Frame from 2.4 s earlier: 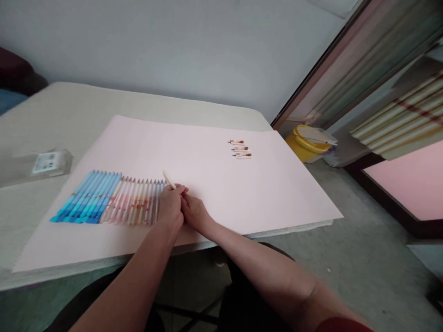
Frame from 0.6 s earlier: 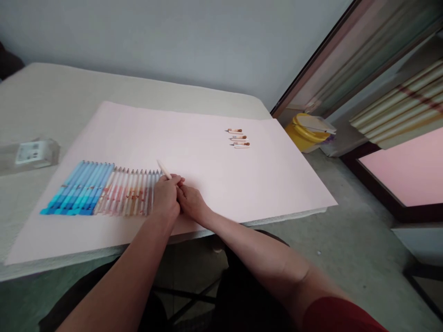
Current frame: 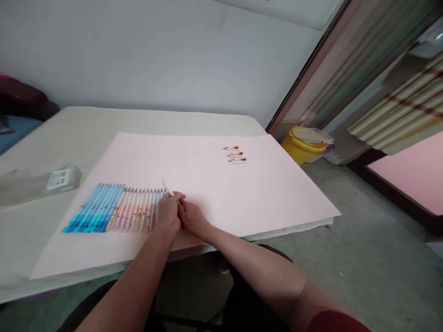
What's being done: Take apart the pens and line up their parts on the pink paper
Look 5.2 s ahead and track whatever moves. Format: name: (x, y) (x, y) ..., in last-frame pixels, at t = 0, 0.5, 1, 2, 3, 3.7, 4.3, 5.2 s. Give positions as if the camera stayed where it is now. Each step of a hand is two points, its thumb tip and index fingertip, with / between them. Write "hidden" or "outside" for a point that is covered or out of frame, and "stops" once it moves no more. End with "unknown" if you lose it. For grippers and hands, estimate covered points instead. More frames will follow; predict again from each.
pale pink pen: (172, 194) (175, 196) (174, 193) (174, 193) (175, 191) (175, 191) (174, 191) (183, 191)
right hand: (177, 202)/(174, 209) (178, 203)/(178, 215) (183, 201)/(185, 212) (182, 206)/(182, 210) (184, 199)/(186, 206) (189, 200)/(186, 198) (193, 204)/(179, 187) (196, 206)/(176, 190)

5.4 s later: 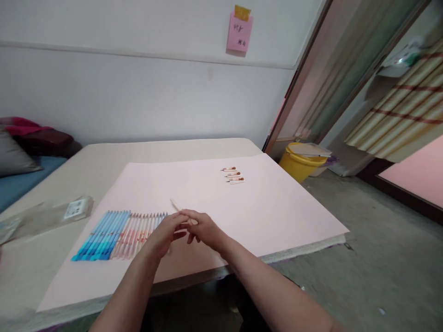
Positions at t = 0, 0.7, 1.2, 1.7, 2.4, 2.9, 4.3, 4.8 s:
left hand: (188, 217)/(191, 217) (173, 211)/(170, 212) (178, 211)/(175, 212) (179, 209)/(178, 211) (176, 211)/(173, 208) (173, 211)/(171, 207) (176, 208)/(176, 207) (175, 208)/(175, 209)
right hand: (191, 230)/(176, 213) (190, 222)/(186, 222) (190, 215)/(191, 221) (188, 216)/(188, 222) (186, 220)/(185, 229) (186, 221)/(184, 228) (186, 219)/(184, 224) (186, 219)/(183, 223)

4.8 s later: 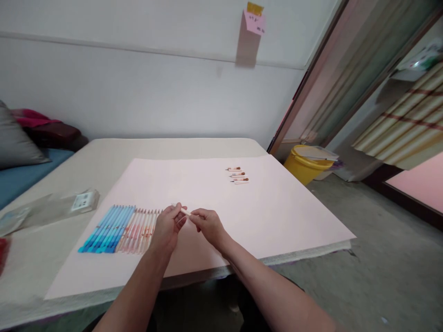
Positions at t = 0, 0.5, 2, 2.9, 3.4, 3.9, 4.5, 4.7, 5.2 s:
right hand: (191, 217)/(188, 220) (192, 217)/(193, 226) stops

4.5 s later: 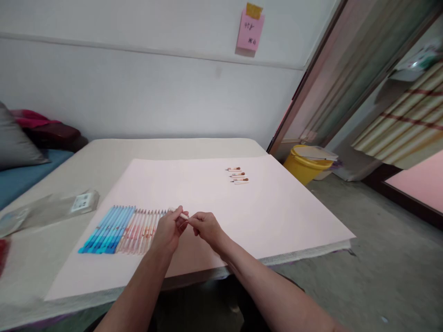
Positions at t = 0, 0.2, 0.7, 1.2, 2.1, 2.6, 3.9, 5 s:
right hand: (189, 220)/(191, 229) (189, 220)/(191, 229) (189, 219)/(191, 229) (193, 210)/(191, 223) (190, 217)/(191, 224) stops

